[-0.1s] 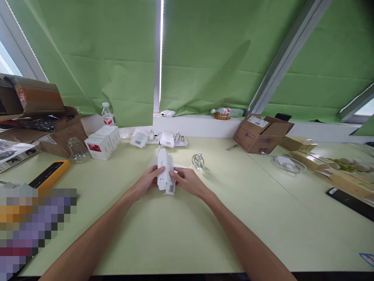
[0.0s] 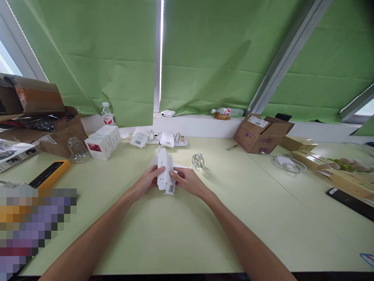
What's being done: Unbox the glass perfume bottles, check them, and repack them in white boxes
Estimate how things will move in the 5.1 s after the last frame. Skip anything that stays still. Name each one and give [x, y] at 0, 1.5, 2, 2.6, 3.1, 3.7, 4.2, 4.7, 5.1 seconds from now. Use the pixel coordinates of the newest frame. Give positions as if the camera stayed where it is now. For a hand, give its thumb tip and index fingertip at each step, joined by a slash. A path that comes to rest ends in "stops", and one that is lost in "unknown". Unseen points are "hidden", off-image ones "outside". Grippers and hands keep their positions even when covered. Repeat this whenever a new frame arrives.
left hand: [163, 168]/[167, 170] [163, 168]/[168, 170] [164, 169]/[168, 168] [166, 170]/[169, 168] [165, 169]/[167, 167] [163, 167]/[167, 167] [162, 166]/[162, 164] [161, 165]/[164, 164] [162, 166]/[161, 162]
right hand: [172, 173]/[169, 178] [172, 173]/[169, 178] [171, 176]/[168, 177] [170, 178]/[170, 179] [170, 178]/[168, 177] [172, 173]/[166, 176] [174, 169]/[168, 176] [174, 169]/[169, 170] [175, 167]/[172, 177]

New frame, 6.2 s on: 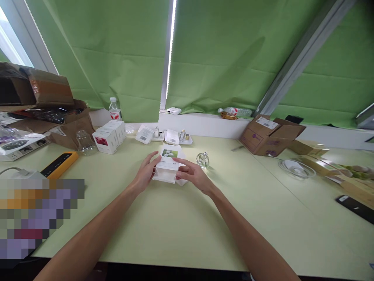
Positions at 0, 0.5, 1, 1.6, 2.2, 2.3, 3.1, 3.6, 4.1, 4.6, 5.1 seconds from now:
white perfume box with green picture: [168, 164] [169, 165] [173, 161] stops
left hand: [161, 157]/[160, 153] [163, 157]/[166, 153] [168, 163]/[168, 153] [169, 163]/[168, 154] [170, 164]/[172, 155] [174, 171]/[171, 153] [170, 165]/[167, 153] [170, 164]/[169, 155] stops
right hand: [179, 174]/[174, 160] [179, 173]/[176, 159] [183, 167]/[181, 156] [182, 168]/[178, 158] [184, 165]/[181, 156] [185, 164]/[181, 156] [185, 162]/[179, 156] [183, 165]/[179, 157] [182, 167]/[179, 157] stops

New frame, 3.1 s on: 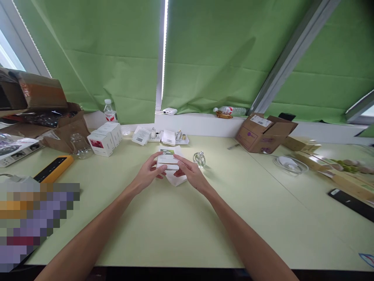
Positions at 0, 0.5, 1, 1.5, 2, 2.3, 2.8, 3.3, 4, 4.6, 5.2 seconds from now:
right hand: [180, 162]/[175, 156] [178, 165]/[175, 157] [177, 167]/[174, 157] [177, 169]/[174, 158] [176, 170]/[173, 159] stops

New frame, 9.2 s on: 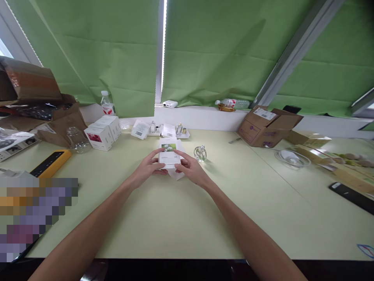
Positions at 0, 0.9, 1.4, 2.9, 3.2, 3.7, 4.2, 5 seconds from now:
white perfume box with green picture: [169, 155] [169, 156] [169, 157] [167, 157] [167, 158] [161, 151] [145, 153] [143, 151]
white cardboard insert: [175, 171] [175, 171] [175, 171] [175, 171] [175, 171] [175, 171] [173, 158] [178, 152]
left hand: [165, 163]/[165, 149] [167, 162]/[164, 149] [166, 160]/[165, 150] [166, 162]/[165, 152] [166, 161]/[165, 153] [155, 152]/[155, 144] [141, 150]/[138, 147] [151, 150]/[150, 155]
right hand: [177, 165]/[175, 151] [178, 162]/[175, 151] [178, 161]/[175, 152] [177, 163]/[174, 155] [176, 163]/[173, 155] [175, 165]/[175, 153] [172, 176]/[171, 170] [179, 166]/[180, 175]

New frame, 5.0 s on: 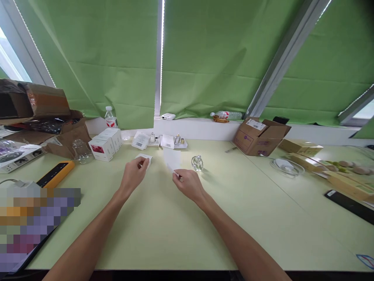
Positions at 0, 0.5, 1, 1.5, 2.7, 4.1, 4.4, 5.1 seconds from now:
white perfume box with green picture: [142, 162] [134, 166] stops
white cardboard insert: [172, 162] [152, 160] [151, 159] [153, 160] [159, 161] [157, 159] stops
left hand: [150, 161]/[149, 165] [159, 169]/[160, 165] [155, 165]/[154, 160] [156, 167]/[157, 162] [165, 180]/[169, 167] [163, 172]/[166, 170] stops
right hand: [176, 175]/[177, 184] [164, 185]/[156, 179] [175, 168]/[169, 164] [173, 169]/[167, 175] [175, 167]/[174, 178] [174, 169]/[171, 179] stops

